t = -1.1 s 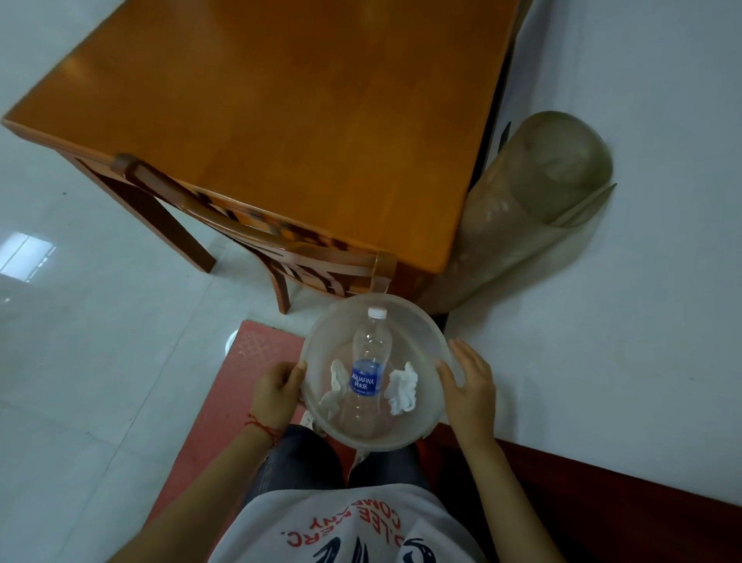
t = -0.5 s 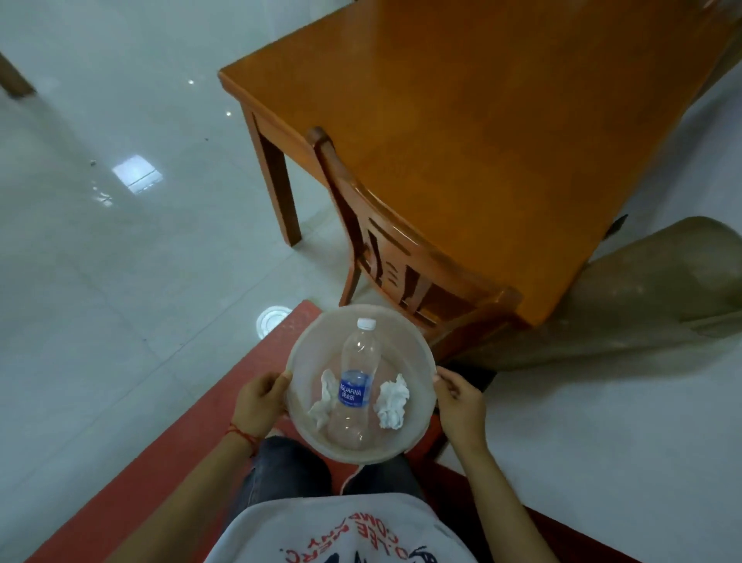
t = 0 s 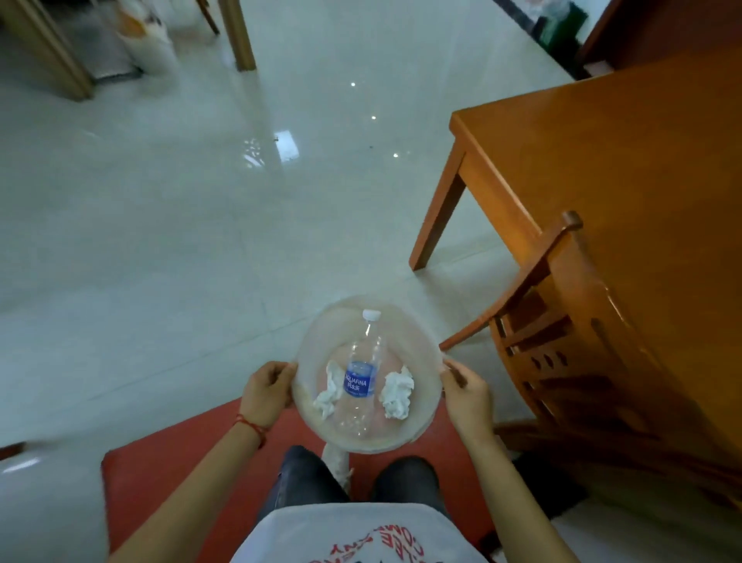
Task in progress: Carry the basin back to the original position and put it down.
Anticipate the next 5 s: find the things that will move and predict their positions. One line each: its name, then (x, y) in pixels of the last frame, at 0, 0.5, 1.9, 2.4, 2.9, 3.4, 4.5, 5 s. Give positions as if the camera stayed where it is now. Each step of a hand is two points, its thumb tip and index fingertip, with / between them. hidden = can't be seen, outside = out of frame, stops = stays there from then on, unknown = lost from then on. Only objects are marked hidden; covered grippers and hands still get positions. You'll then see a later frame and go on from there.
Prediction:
translucent plastic basin with bottle and tissues: (369, 375) (295, 274) (297, 41) (365, 23) (411, 27) (444, 73) (447, 192) (445, 205)
left hand: (295, 362)/(298, 375) (227, 281)/(235, 292) (256, 29)/(259, 38) (338, 3)/(336, 12) (406, 4)/(400, 13) (448, 54)/(441, 59) (453, 175)/(452, 179) (448, 187)/(448, 192)
right hand: (441, 370)/(440, 359) (356, 253)/(356, 249) (341, 46)/(344, 51) (400, 37)/(404, 44) (426, 45)/(430, 55) (444, 96)/(445, 104) (437, 210)/(440, 215) (431, 222)/(437, 228)

